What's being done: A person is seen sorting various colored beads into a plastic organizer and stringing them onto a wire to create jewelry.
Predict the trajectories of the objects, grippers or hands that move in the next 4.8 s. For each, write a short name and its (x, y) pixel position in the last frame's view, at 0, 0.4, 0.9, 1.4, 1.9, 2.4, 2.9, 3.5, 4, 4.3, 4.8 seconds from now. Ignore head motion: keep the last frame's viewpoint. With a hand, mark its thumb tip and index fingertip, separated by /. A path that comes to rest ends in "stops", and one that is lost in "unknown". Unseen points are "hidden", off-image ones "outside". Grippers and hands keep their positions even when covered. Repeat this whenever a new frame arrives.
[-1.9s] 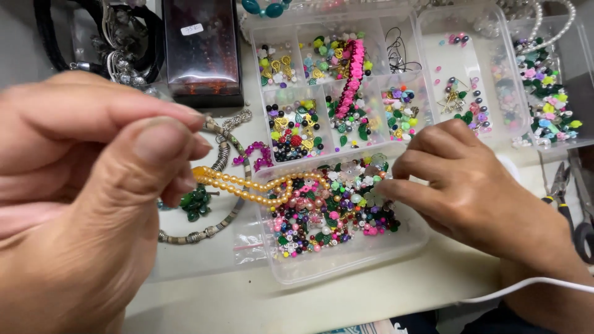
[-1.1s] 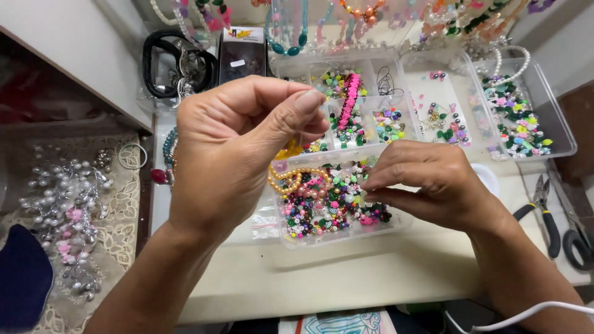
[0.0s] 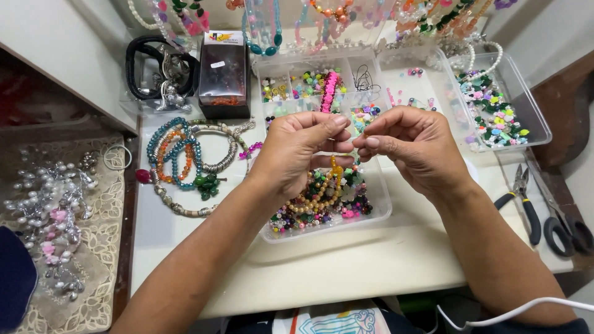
small orange bead: (357, 141) (344, 137) (351, 137) (357, 137) (363, 137) (369, 133) (370, 136) (369, 134) (368, 137) (368, 139) hidden
left hand: (343, 120)/(346, 128) (328, 109)/(330, 113) (321, 102)/(324, 106) (323, 105)/(327, 108) (348, 128)/(351, 134) (355, 136)/(358, 141) (361, 139)/(361, 143) (362, 137)/(363, 141) (364, 139)/(367, 141) (361, 139)/(364, 139) (366, 140)/(370, 133)
right hand: (370, 145)/(369, 132) (364, 140)/(360, 138) (361, 155)/(355, 165) (357, 153)/(353, 158) (375, 134)/(373, 126) (374, 137)/(370, 126) (372, 139)/(369, 129) (374, 137)/(372, 128) (372, 136)/(370, 130) (373, 138)/(373, 133) (371, 139)/(375, 135)

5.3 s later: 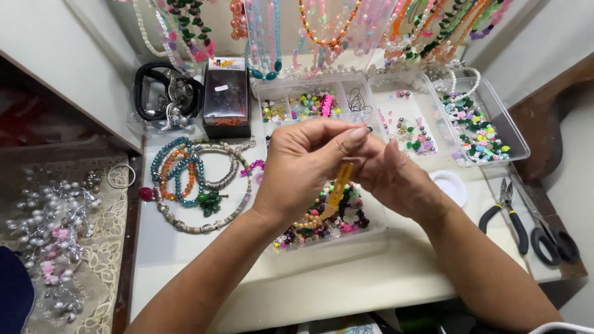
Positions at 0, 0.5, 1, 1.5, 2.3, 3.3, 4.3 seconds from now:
yellow-orange beaded strand on wire: (332, 204) (330, 183) (330, 176) (330, 168) (333, 165) (335, 164) (338, 161)
left hand: (359, 136)/(366, 133) (297, 94)/(302, 101) (276, 82)/(280, 91) (274, 82)/(277, 88) (274, 81)/(280, 84) (274, 85)/(280, 87) (275, 86)/(282, 88)
right hand: (393, 142)/(330, 136) (353, 162)/(317, 167) (346, 176)/(322, 153) (343, 180)/(327, 156) (344, 178)/(332, 162) (341, 179)/(335, 169) (344, 174)/(341, 170)

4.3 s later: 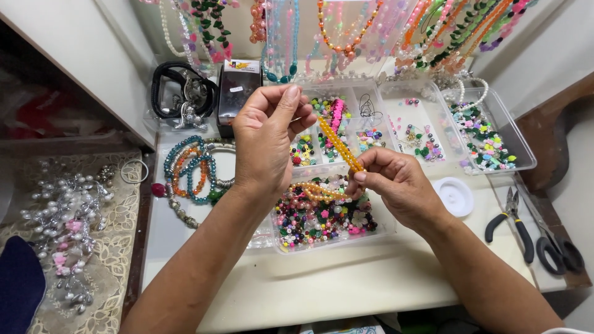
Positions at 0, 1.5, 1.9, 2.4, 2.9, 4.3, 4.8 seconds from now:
yellow-orange beaded strand on wire: (351, 163) (349, 162) (341, 177) (345, 193) (347, 211) (352, 206) (351, 207)
left hand: (294, 89)/(300, 90) (289, 84)/(293, 86) (325, 100)/(328, 106) (370, 144)/(368, 147) (380, 155)/(382, 157) (381, 159)/(386, 155) (380, 160)/(382, 157)
right hand: (356, 177)/(353, 172) (357, 172)/(350, 166) (350, 183)/(342, 166) (364, 176)/(367, 165) (370, 173)/(376, 165) (393, 158)/(389, 148) (383, 160)/(387, 156)

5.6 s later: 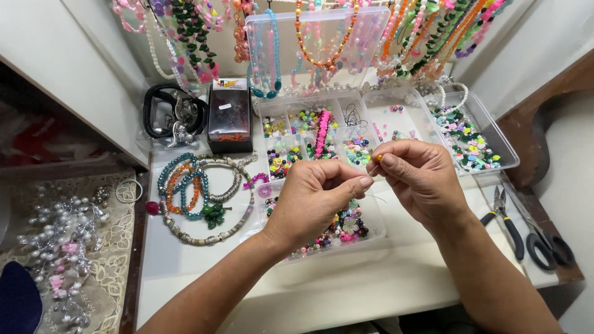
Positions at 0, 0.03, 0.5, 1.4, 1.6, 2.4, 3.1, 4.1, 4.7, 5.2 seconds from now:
yellow-orange beaded strand on wire: (334, 223) (334, 223) (334, 222) (334, 220) (334, 220) (335, 222) (330, 221) (326, 178) (332, 175) (324, 170)
small orange bead: (379, 159) (379, 159) (374, 164) (373, 164) (371, 170) (363, 163) hidden hidden hidden hidden
left hand: (367, 181)/(370, 179) (367, 181)/(370, 179) (366, 180)/(369, 179) (365, 180)/(369, 178) (366, 179)/(370, 176) (358, 169)/(360, 150) (357, 177)/(366, 174) (247, 93)/(249, 96) (251, 92)/(254, 97) (235, 78)/(238, 82)
right hand: (382, 159)/(378, 158) (382, 160)/(378, 158) (380, 165)/(375, 162) (377, 167)/(375, 164) (371, 174)/(371, 168) (366, 165)/(368, 162) (362, 167)/(360, 167) (335, 198)/(325, 192) (330, 187)/(327, 169) (343, 188)/(331, 196)

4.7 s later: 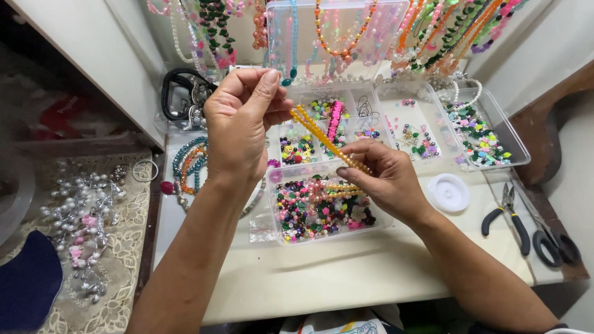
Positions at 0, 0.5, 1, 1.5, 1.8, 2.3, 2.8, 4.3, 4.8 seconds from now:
yellow-orange beaded strand on wire: (345, 160) (338, 154) (300, 132) (279, 136) (279, 141) (273, 162) (325, 183) (326, 198) (319, 193)
left hand: (273, 74)/(275, 79) (259, 60)/(261, 64) (163, 20)/(164, 27) (126, 9)/(129, 21) (127, 6)/(128, 19) (186, 25)/(182, 32) (358, 143)/(354, 148) (350, 193)/(355, 189) (351, 190)/(355, 187)
right hand: (341, 173)/(339, 156) (355, 173)/(343, 181) (356, 175)/(350, 182) (353, 179)/(337, 179) (361, 162)/(336, 177) (320, 213)/(310, 196) (350, 188)/(347, 181) (348, 185)/(351, 184) (355, 182)/(356, 178)

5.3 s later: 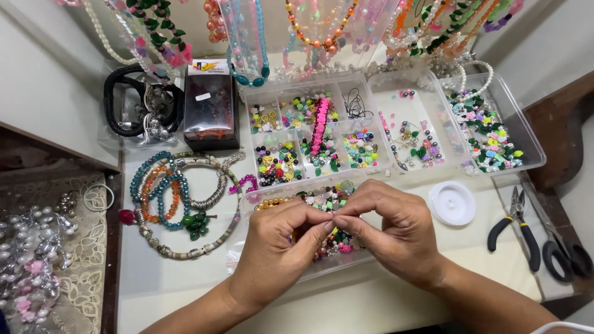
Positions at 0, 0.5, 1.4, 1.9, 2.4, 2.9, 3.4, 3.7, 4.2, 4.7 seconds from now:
yellow-orange beaded strand on wire: (278, 206) (278, 211) (287, 240) (276, 231) (283, 237) (258, 222) (256, 219) (260, 218) stops
left hand: (335, 223)/(337, 223) (335, 242)/(340, 242) (290, 214)/(292, 211) (263, 199)/(263, 193) (285, 204)/(285, 204) (220, 177)/(219, 174) (200, 171)/(197, 168) (213, 174)/(209, 170) (225, 177)/(220, 174) (232, 178)/(231, 175)
right hand: (337, 219)/(339, 217) (349, 237)/(352, 234) (362, 184)/(366, 178) (369, 200)/(349, 199) (330, 219)/(330, 218) (346, 206)/(356, 213) (365, 197)/(354, 207) (380, 192)/(364, 206) (367, 195)/(346, 201) (383, 200)/(366, 216)

